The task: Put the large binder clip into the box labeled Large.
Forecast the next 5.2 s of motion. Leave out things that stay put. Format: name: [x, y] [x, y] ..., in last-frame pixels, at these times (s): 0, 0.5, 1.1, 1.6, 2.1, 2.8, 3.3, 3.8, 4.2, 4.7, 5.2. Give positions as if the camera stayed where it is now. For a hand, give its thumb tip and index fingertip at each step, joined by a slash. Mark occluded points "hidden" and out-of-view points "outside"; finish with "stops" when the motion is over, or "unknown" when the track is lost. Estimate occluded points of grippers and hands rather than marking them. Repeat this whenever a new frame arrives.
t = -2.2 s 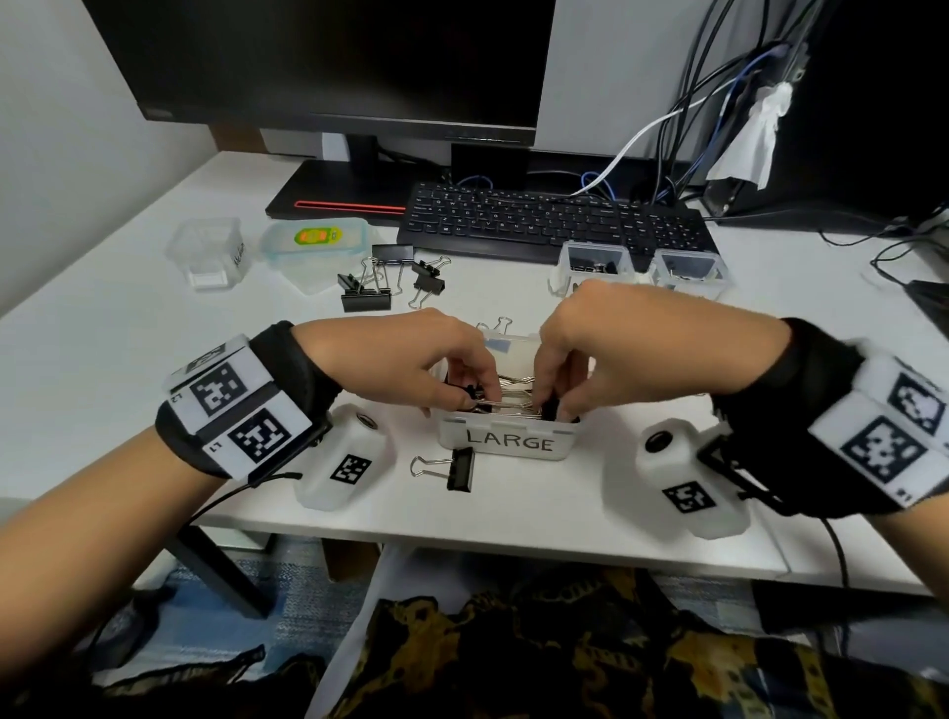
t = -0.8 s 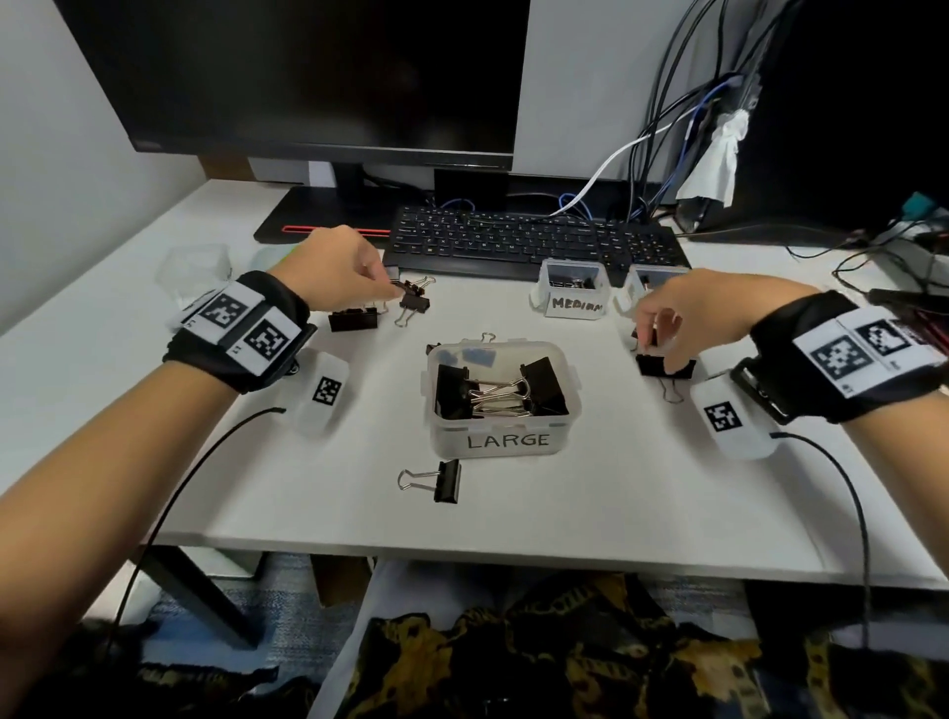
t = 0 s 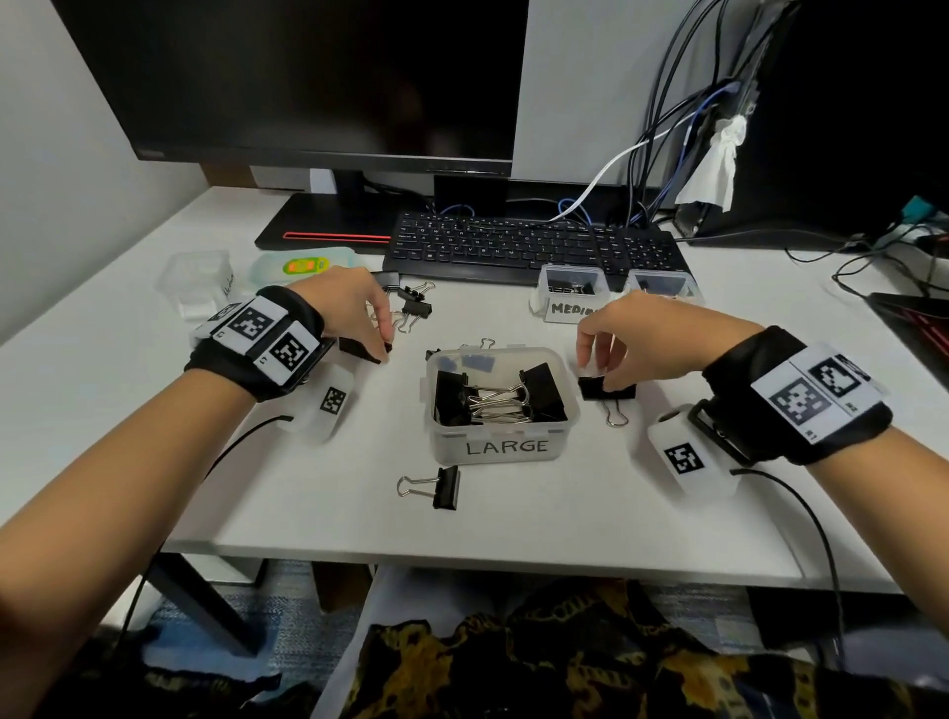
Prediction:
large black binder clip: [607, 388] [568, 293] [522, 326] [525, 360] [533, 368] [528, 365] [485, 343] [486, 352] [488, 340] [494, 336] [508, 378]
left hand: [388, 360]/[388, 342] [471, 280]/[463, 275] [539, 354]/[521, 346] [538, 390]/[527, 364] [531, 397]/[542, 334] [488, 374]/[525, 375] [483, 316]/[492, 281] [519, 392]/[523, 320] [542, 363]/[545, 294] [544, 366]/[546, 292] [546, 378]/[526, 329]
right hand: [604, 382]/[584, 366] [581, 269]/[583, 254] [542, 291]/[542, 274] [567, 358]/[563, 358] [568, 349]/[569, 361] [592, 329]/[584, 339] [562, 356]/[550, 359] [566, 359]/[552, 363] [561, 360]/[568, 359] [573, 334]/[573, 293] [577, 336]/[588, 338]

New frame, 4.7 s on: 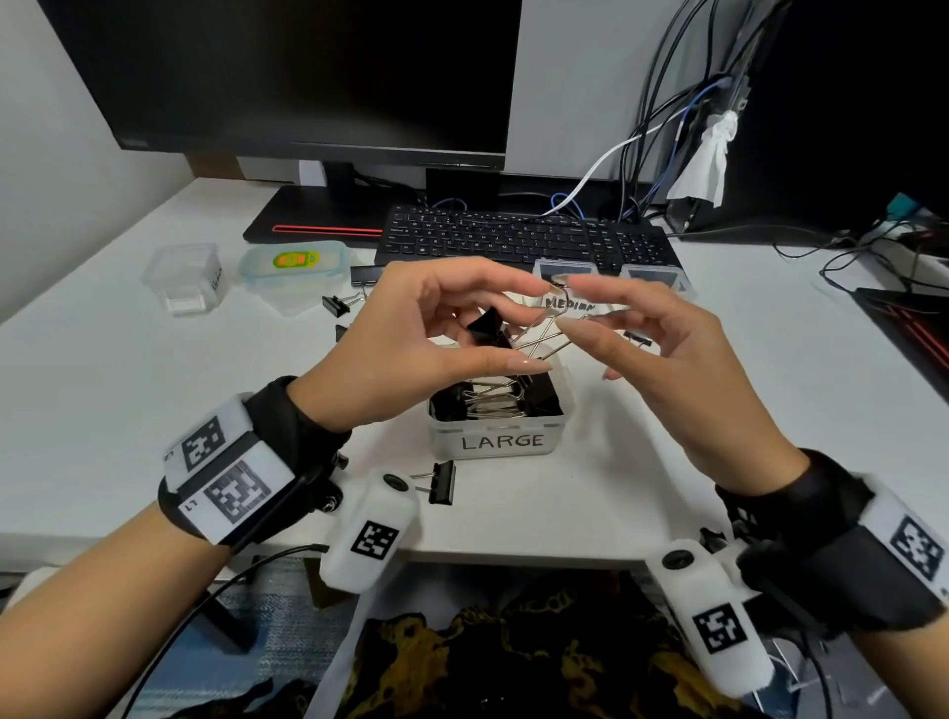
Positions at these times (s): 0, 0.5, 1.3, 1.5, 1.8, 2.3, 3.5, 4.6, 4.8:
large black binder clip: [491, 331] [505, 372] [536, 346] [553, 348] [569, 339] [536, 359] [529, 381] [523, 375] [523, 375]
large black binder clip: [342, 334] [342, 334] [342, 334] [342, 334] [342, 334] hidden [468, 379] [411, 228] [411, 228]
left hand: [541, 360]/[544, 286] [543, 372]/[522, 323] [517, 318]/[490, 328] [510, 301]/[494, 339] [434, 278]/[423, 302] [400, 348]/[383, 318] [489, 406]/[481, 365] [465, 421]/[470, 321] [467, 446]/[444, 362]
right hand: [571, 328]/[569, 287] [574, 330]/[585, 332] [521, 389]/[541, 312] [531, 386]/[556, 314] [554, 377]/[566, 307] [528, 391]/[524, 334] [549, 373]/[521, 333] [523, 428]/[503, 328] [523, 445]/[511, 334]

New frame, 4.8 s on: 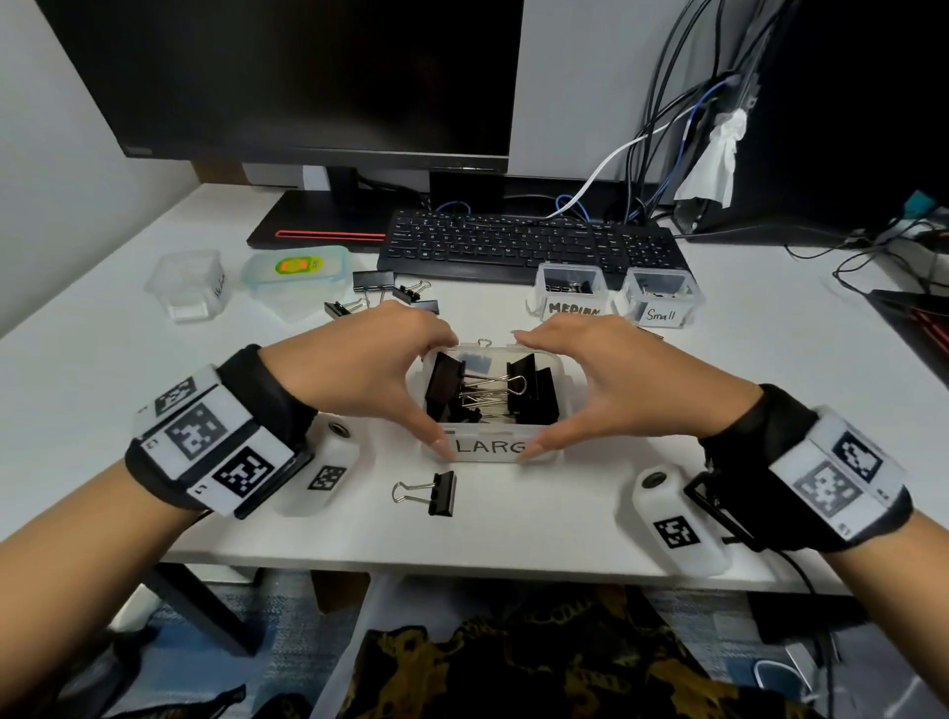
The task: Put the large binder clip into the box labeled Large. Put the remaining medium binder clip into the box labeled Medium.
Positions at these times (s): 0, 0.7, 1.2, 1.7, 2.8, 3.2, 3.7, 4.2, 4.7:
clear box labeled LARGE: [492, 403] [560, 378] [570, 359] [546, 345] [468, 285] [444, 288] [473, 281] [484, 283] [484, 283]
small clear box labeled Medium: [187, 286] [187, 286] [187, 286] [187, 286] hidden hidden [294, 226] [449, 292] [520, 390]
medium black binder clip: hidden hidden [475, 361] [447, 380] [430, 377] stops
left hand: [466, 458]/[444, 370] [522, 370]/[480, 350] [507, 385]/[471, 375] [462, 397]/[418, 395] [253, 269]/[241, 257] [230, 280]/[229, 266] [304, 236]/[291, 220] [446, 304]/[453, 288] [518, 404]/[516, 391]
right hand: [524, 457]/[513, 341] [565, 437]/[559, 329] [572, 410]/[567, 306] [547, 395]/[545, 304] [463, 314]/[491, 272] [438, 315]/[445, 256] [478, 312]/[480, 249] [564, 285]/[544, 272] [636, 322]/[637, 318]

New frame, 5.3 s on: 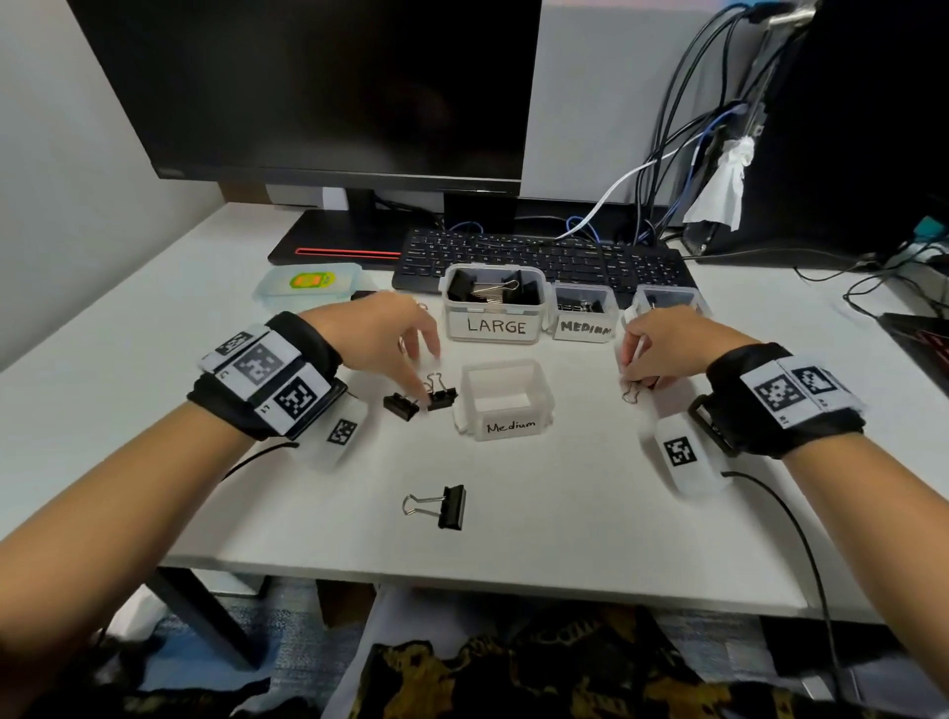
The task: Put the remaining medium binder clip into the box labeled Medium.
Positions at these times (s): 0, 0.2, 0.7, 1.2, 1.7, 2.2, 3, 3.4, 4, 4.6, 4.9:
small clear box labeled Medium: [506, 400] [506, 400] [506, 400] [506, 400] [506, 400] [536, 399] [537, 394] [534, 392] [535, 395] [547, 379] [548, 383]
medium black binder clip: [635, 378] [616, 375] [605, 381] [592, 369] [593, 338] [592, 357] [585, 351] [577, 351] [576, 356] [589, 310] [585, 317]
medium black binder clip: [400, 406] [404, 407] [418, 394] [470, 368] [495, 343] [521, 388] [528, 389] [518, 404] [550, 409] stops
left hand: [435, 405]/[437, 362] [415, 425]/[423, 379] [408, 404]/[409, 386] [461, 373]/[456, 362] [493, 356]/[482, 338] [521, 397]/[514, 381] [525, 406]/[515, 390] [512, 410]/[500, 398] [533, 414]/[514, 396] [528, 419]/[520, 357] [524, 432]/[530, 365]
right hand: [630, 374]/[630, 368] [611, 379]/[609, 359] [599, 388]/[609, 377] [583, 379]/[593, 365] [578, 344]/[559, 364] [557, 371]/[559, 378] [546, 358]/[545, 360] [531, 362]/[535, 359] [537, 366]/[541, 366] [592, 309]/[551, 275] [581, 338]/[567, 307]

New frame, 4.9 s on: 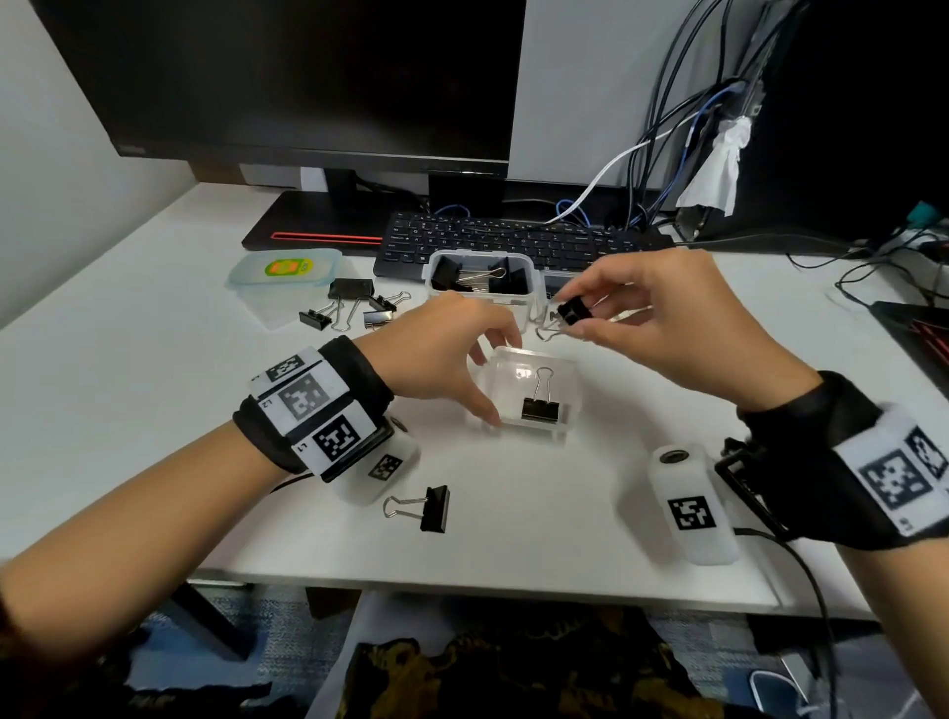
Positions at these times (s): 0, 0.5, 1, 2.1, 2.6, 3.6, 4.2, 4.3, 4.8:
medium black binder clip: [434, 508] [434, 508] [434, 508] [434, 508] [434, 508] [434, 508] [477, 497] [488, 497] [523, 377]
medium black binder clip: [574, 310] [533, 366] [507, 376] [515, 378] [511, 378] hidden [509, 383] stops
medium black binder clip: [438, 382] [438, 382] [438, 382] [438, 382] [438, 382] [438, 382] [418, 375] [417, 377] [417, 367]
left hand: [510, 430]/[517, 358] [517, 427]/[503, 373] [517, 427]/[506, 377] [507, 424]/[504, 378] [501, 435]/[509, 371] [451, 363]/[456, 348] [445, 369]/[441, 356] [443, 385]/[436, 353] [419, 379]/[423, 362]
right hand: [570, 331]/[556, 299] [521, 369]/[522, 358] [520, 371]/[523, 372] [513, 387]/[539, 341] [493, 379]/[552, 372] [392, 459]/[441, 439] [481, 522]/[473, 483] [490, 518]/[483, 476] [537, 400]/[528, 366]

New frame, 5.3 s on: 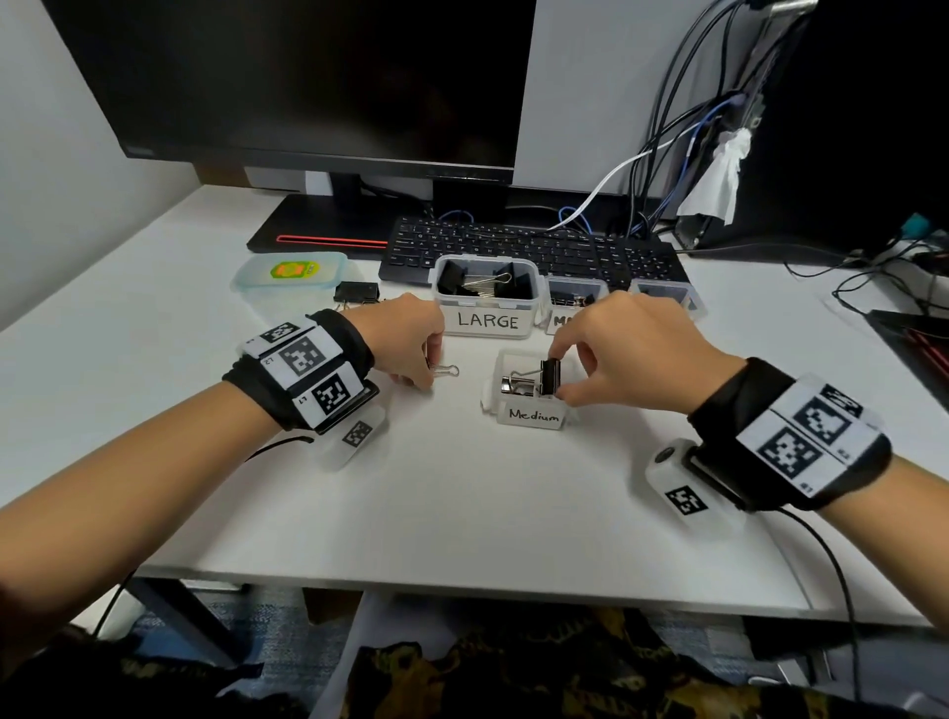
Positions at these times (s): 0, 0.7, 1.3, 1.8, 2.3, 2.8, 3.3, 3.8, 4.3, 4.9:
small clear box labeled Medium: [532, 391] [532, 391] [532, 391] [554, 389] [548, 391] [544, 399] [533, 385] stops
medium black binder clip: [427, 369] [435, 356] [549, 344] [538, 379] [528, 389] [525, 394] stops
bunch of black binder clips: [357, 293] [357, 293] [357, 293] [357, 293] [357, 293] [357, 293] [357, 293] [376, 301] [383, 369] [369, 359]
left hand: [429, 387]/[429, 369] [437, 376]/[439, 347] [562, 370]/[551, 312] [540, 439]/[530, 353] [539, 440]/[524, 353] [541, 434]/[520, 359] [426, 240]/[417, 254] [371, 303]/[401, 288] [383, 373]/[412, 350] [392, 371]/[418, 364]
right hand: [554, 390]/[549, 360] [558, 355]/[562, 352] [565, 345]/[570, 345] [548, 374]/[554, 372] [537, 387]/[537, 383] [541, 384]/[538, 383] [529, 289]/[514, 255] [490, 328]/[472, 250] [492, 312]/[473, 262] [415, 402]/[390, 409]

